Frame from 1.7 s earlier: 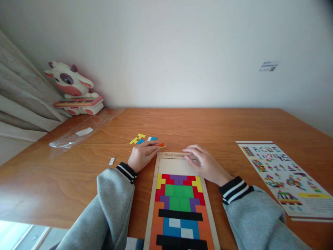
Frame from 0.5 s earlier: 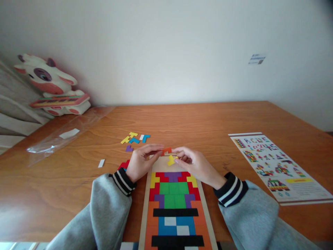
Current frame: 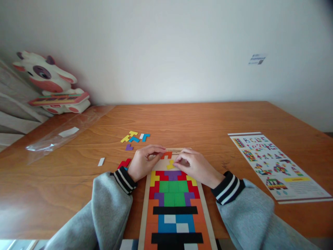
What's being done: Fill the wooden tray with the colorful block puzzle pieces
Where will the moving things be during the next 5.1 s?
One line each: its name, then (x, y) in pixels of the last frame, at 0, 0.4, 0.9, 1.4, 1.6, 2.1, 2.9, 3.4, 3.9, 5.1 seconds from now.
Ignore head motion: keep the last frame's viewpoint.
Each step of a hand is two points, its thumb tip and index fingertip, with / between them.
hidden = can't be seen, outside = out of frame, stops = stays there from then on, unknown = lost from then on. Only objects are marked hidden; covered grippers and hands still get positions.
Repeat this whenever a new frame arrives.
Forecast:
orange U-shaped puzzle piece: (167, 155) (168, 156) (171, 157) (171, 157) (171, 159) (171, 161) (172, 162) (172, 163) (179, 147) (177, 159)
left hand: (162, 154)/(166, 153) (163, 156)/(167, 156) (165, 157)/(168, 157) (165, 158)/(169, 158) (167, 161)/(170, 159) (168, 164)/(170, 163) (163, 158)/(167, 155) (164, 158)/(168, 156) (161, 170)/(174, 165) (166, 166)/(168, 156)
right hand: (175, 165)/(176, 164) (174, 167)/(175, 167) (175, 158)/(174, 152) (175, 159)/(173, 157) (175, 160)/(173, 159) (175, 162)/(175, 161) (174, 164)/(173, 159) (172, 164)/(177, 160) (178, 150)/(179, 146) (175, 162)/(173, 163)

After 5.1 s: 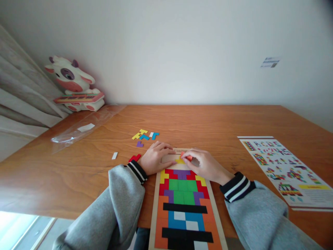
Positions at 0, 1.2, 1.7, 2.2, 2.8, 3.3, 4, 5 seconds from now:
yellow T-shaped puzzle piece: (180, 161) (176, 158) (175, 160) (164, 165) stops
orange U-shaped puzzle piece: (186, 157) (184, 159) (181, 160) (168, 165) stops
blue L-shaped puzzle piece: (155, 135) (155, 135) (155, 135) (155, 135) (155, 135) (160, 140) (162, 145) hidden
left hand: (175, 163)/(177, 154) (169, 162)/(178, 162) (168, 163)/(176, 164) (161, 146)/(167, 142) (154, 140)/(155, 134) (158, 143)/(159, 140) (161, 146)/(164, 144) (161, 145)/(164, 144)
right hand: (184, 159)/(182, 161) (189, 162)/(181, 161) (186, 168)/(181, 164) (175, 178)/(169, 166) (180, 166)/(174, 157) (181, 165)/(176, 157) stops

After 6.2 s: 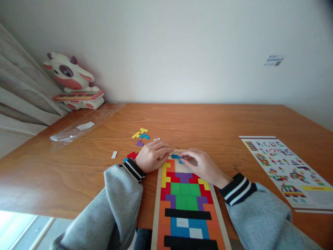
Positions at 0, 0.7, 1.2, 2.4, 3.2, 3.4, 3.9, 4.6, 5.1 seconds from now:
small white rectangular puzzle piece: (114, 155) (114, 155) (114, 155) hidden (117, 155) (132, 155) (162, 150) (170, 157) (169, 158)
left hand: (168, 153)/(174, 152) (168, 152)/(172, 151) (170, 153)/(172, 150) (135, 142)/(139, 139) (117, 157)/(118, 152) (133, 159)/(134, 155) (163, 152)/(163, 151) (164, 156)/(173, 154) (158, 162)/(170, 158)

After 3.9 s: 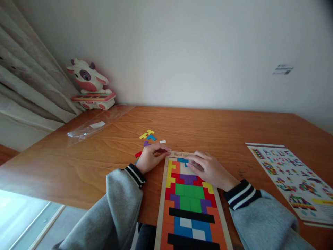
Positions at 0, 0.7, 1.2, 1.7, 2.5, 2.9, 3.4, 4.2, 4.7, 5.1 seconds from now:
blue L-shaped puzzle piece: (139, 160) (139, 160) (139, 160) (139, 160) (139, 160) (139, 160) (139, 160) (147, 162) (157, 165) (158, 164)
small white rectangular puzzle piece: (169, 151) (176, 159) (175, 159) stops
left hand: (170, 154)/(170, 152) (170, 157)/(179, 156) (164, 162)/(176, 160) (165, 163)/(175, 161) (162, 158)/(171, 157) (150, 145)/(148, 141) (147, 150)/(149, 146) (138, 164)/(144, 159) (148, 170)/(151, 161) (153, 167)/(155, 159)
right hand: (189, 165)/(184, 161) (190, 164)/(185, 162) (188, 168)/(183, 162) (187, 166)/(182, 161) (186, 169)/(181, 156) (189, 162)/(186, 152) (192, 159)/(189, 152) stops

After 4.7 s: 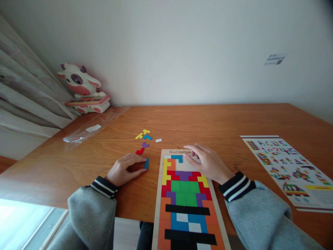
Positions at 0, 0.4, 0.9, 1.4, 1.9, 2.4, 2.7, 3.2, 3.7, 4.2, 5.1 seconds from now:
blue L-shaped puzzle piece: (147, 164) (148, 162) (162, 147) (182, 151) (187, 150) (184, 152) (182, 148) (179, 151) (179, 165) (179, 167) (180, 169)
left hand: (144, 169)/(147, 161) (149, 167)/(150, 158) (162, 144)/(161, 147) (179, 147)/(179, 153) (183, 156)/(181, 158) (184, 156)/(181, 158) (182, 152)/(178, 156) (180, 153)/(179, 147) (176, 156)/(175, 157) (177, 162)/(178, 161) (177, 163)/(181, 157)
right hand: (186, 156)/(184, 149) (186, 156)/(184, 150) (185, 156)/(183, 150) (185, 154)/(184, 156) (187, 151)/(187, 146) (185, 154)/(183, 148) (183, 156)/(182, 153) (185, 156)/(182, 154) (183, 165)/(184, 167) (182, 168)/(183, 169) (179, 166)/(181, 162)

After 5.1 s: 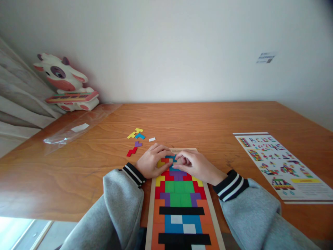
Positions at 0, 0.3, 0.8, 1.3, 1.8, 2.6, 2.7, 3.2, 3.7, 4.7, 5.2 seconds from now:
blue L-shaped puzzle piece: (171, 158) (172, 158) (174, 157) (177, 158) (177, 158) (188, 140) (191, 140) (199, 138) (202, 134) (191, 157) (192, 162)
right hand: (173, 167)/(175, 162) (176, 164)/(175, 163) (178, 164)/(177, 164) (178, 163)/(179, 160) (179, 162)/(179, 157) (194, 140)/(189, 143) (195, 140)/(191, 142) (197, 138)/(201, 137) (203, 134)/(202, 133) (191, 155)/(189, 152) (186, 167)/(188, 163)

